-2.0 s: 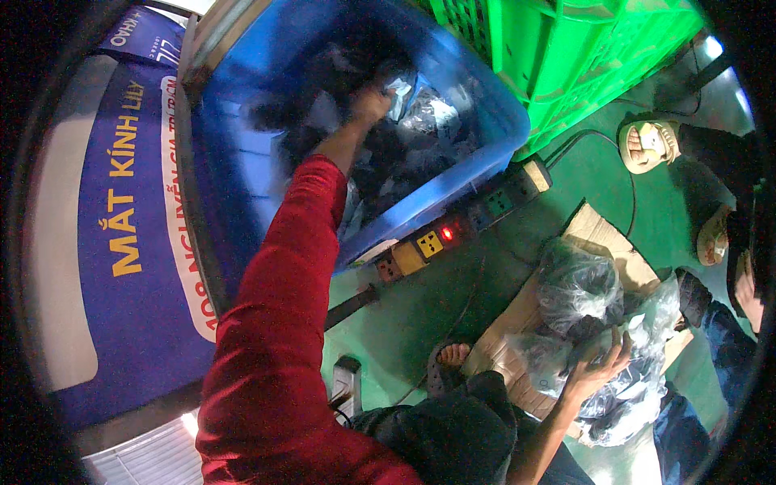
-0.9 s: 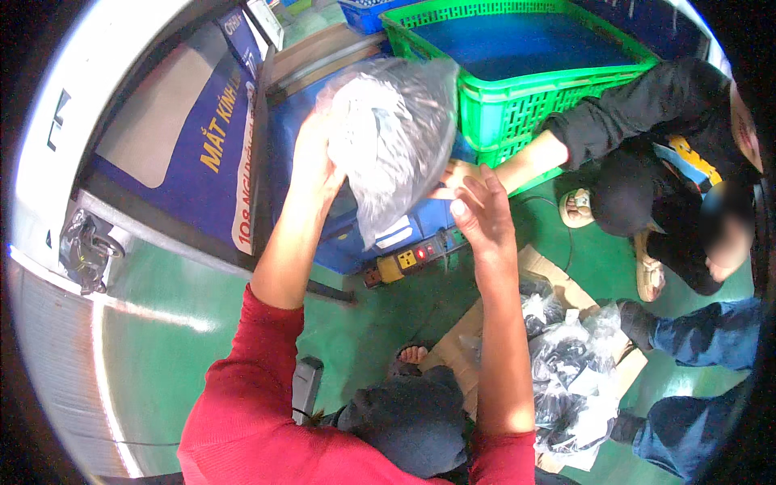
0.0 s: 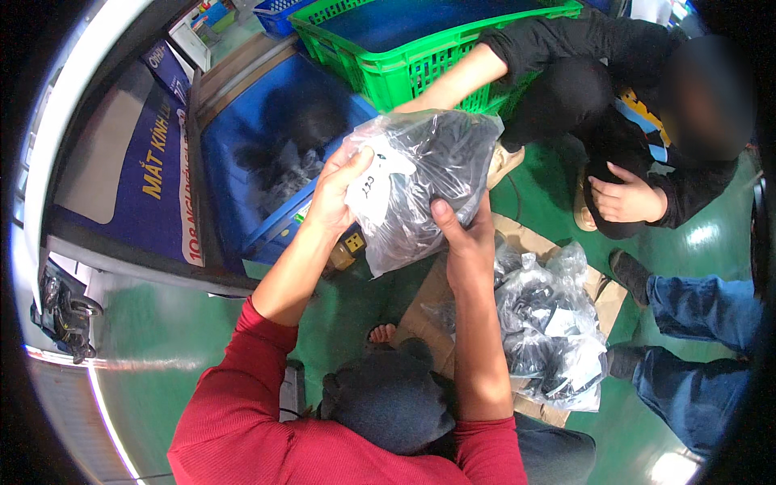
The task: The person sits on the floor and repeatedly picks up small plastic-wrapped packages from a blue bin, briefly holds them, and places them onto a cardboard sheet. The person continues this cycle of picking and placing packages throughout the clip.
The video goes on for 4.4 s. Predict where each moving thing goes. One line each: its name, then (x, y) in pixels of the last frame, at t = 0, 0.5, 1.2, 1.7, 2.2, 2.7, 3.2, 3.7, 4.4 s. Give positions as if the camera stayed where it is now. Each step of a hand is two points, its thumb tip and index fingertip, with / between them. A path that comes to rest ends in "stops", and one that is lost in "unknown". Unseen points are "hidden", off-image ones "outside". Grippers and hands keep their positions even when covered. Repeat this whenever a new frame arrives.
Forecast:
clear bag of dark parts with white label: (420, 184) (466, 199) (559, 334) stops
clear bag of dark parts: hidden hidden hidden hidden (304, 134) (323, 130) (279, 118) (302, 121) (471, 213)
left hand: (368, 150)/(381, 132) (413, 171)/(427, 147) (553, 311)/(556, 295) (251, 125)/(236, 116) (300, 144)/(297, 141) (323, 140)/(314, 127) (262, 94)/(258, 93) (230, 84)/(253, 76) (455, 152)/(481, 155)
right hand: (435, 203)/(464, 168) (473, 230)/(510, 189) (572, 339)/(585, 340) (525, 267)/(523, 269) (452, 257)/(452, 251) (438, 273)/(440, 267) (429, 257)/(428, 248) (380, 187)/(413, 134) (526, 236)/(504, 213)

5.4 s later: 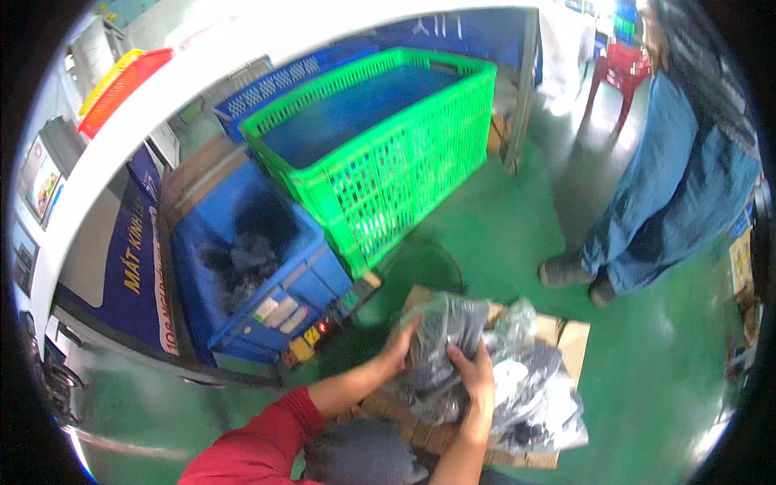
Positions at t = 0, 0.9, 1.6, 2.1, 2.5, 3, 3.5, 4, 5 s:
clear bag of dark parts with long white label: hidden hidden (253, 262) (259, 271) (264, 264) (227, 211) (279, 247) (409, 325) (487, 355)
left hand: (418, 317)/(432, 319) (261, 234)/(265, 227) (240, 251)/(242, 244) (252, 255)/(252, 250) (250, 255)/(248, 249) (208, 195)/(208, 195) (231, 224)/(241, 216) (380, 288)/(393, 287) (453, 326)/(459, 330)
right hand: (451, 352)/(468, 339) (440, 338)/(451, 330) (435, 335)/(443, 326) (435, 337)/(443, 327) (434, 341)/(440, 328) (403, 337)/(408, 322) (356, 335)/(378, 295) (435, 324)/(418, 310) (505, 347)/(506, 359)

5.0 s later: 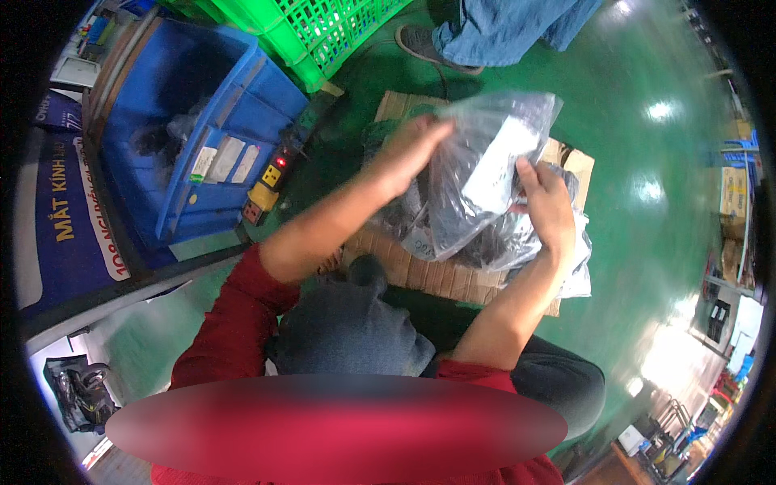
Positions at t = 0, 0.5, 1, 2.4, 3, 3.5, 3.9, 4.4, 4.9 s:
clear bag of dark parts with long white label: (485, 170) (481, 188) (494, 169) stops
small clear bag with handwritten code: hidden (166, 124) (209, 114) (276, 62) (271, 86) (219, 90) hidden hidden hidden
small knotted clear bag with handwritten label: hidden hidden hidden hidden hidden hidden hidden (212, 119) (150, 72)
left hand: (450, 126)/(456, 133) (269, 50)/(274, 46) (202, 124)/(194, 112) (239, 15)/(287, 17) (235, 56)/(269, 54) (182, 55)/(197, 31) (179, 99)/(186, 102) (204, 118)/(195, 117) (129, 75)/(133, 67)
right hand: (520, 161)/(517, 177) (495, 139)/(499, 138) (429, 144)/(413, 121) (321, 63)/(371, 23) (309, 68)/(324, 39) (258, 54)/(267, 33) (217, 82)/(211, 79) (221, 82)/(215, 80) (190, 82)/(201, 68)

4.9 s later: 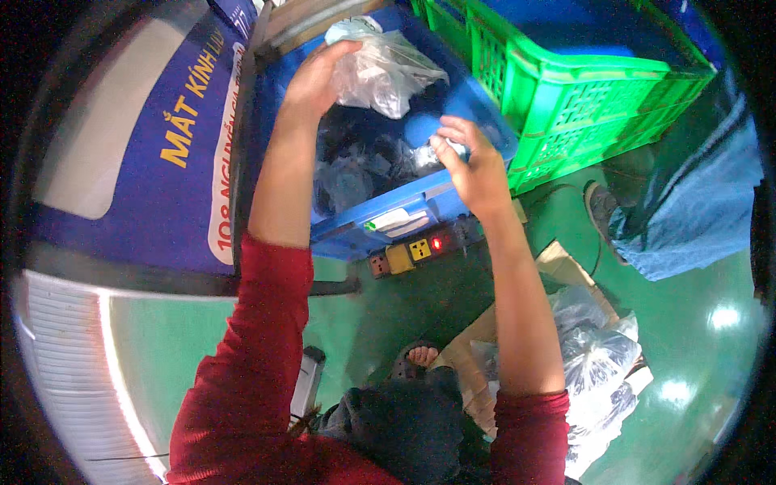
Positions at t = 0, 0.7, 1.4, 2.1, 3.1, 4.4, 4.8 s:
small knotted clear bag with handwritten label: (382, 70) (548, 251) (536, 238) (498, 231) (405, 87) hidden (412, 91)
left hand: (358, 52)/(363, 44) (531, 241)/(545, 198) (524, 245)/(536, 194) (491, 242)/(493, 179) (406, 98)/(395, 86) (384, 63)/(391, 62) (388, 56)/(392, 57)
right hand: (436, 139)/(448, 125) (571, 250)/(568, 226) (540, 260)/(563, 215) (523, 236)/(542, 186) (440, 179)/(444, 167) (446, 183)/(452, 165) (436, 191)/(445, 173)

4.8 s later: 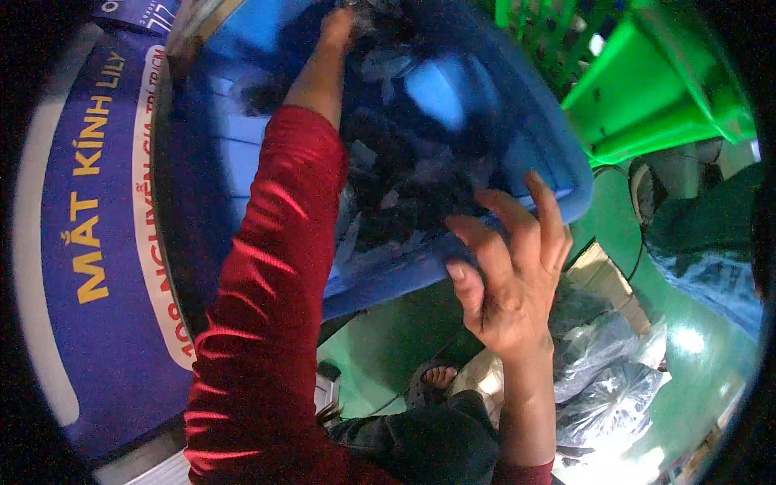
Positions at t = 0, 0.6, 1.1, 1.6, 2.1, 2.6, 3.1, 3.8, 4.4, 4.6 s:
knotted clear bag of black parts with label: hidden (419, 151) (406, 143) outside (604, 424) (597, 415) (515, 352) (320, 49) hidden hidden
left hand: outside (427, 174)/(435, 165) (430, 125)/(423, 123) unknown
right hand: (449, 262)/(463, 224) (461, 263)/(474, 219) (461, 248)/(473, 217) (533, 302)/(733, 311) (557, 448)/(665, 360) (579, 424)/(651, 351) (630, 327)/(578, 217) (467, 228)/(466, 215) (454, 249)/(458, 231) (459, 248)/(462, 230)

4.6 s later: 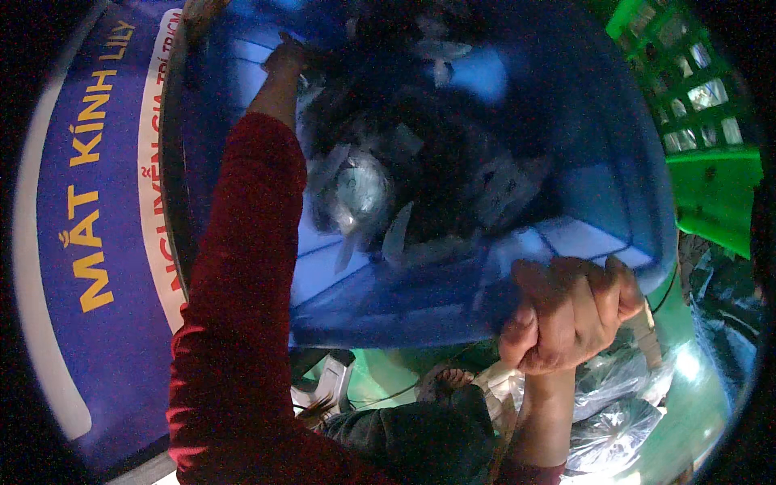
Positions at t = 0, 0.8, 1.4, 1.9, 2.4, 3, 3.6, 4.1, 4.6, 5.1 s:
knotted clear bag of brownish parts: (309, 63) outside (526, 457) outside (316, 36) (339, 51) hidden hidden hidden hidden
small dark packet with numbered label: (509, 190) (509, 190) (509, 190) (509, 190) (509, 190) (509, 190) (509, 190) (509, 192) (458, 63) (419, 27)
left hand: (316, 53)/(297, 44) outside outside/(419, 295) unknown
right hand: (522, 304)/(525, 275) (518, 255)/(558, 230) unknown

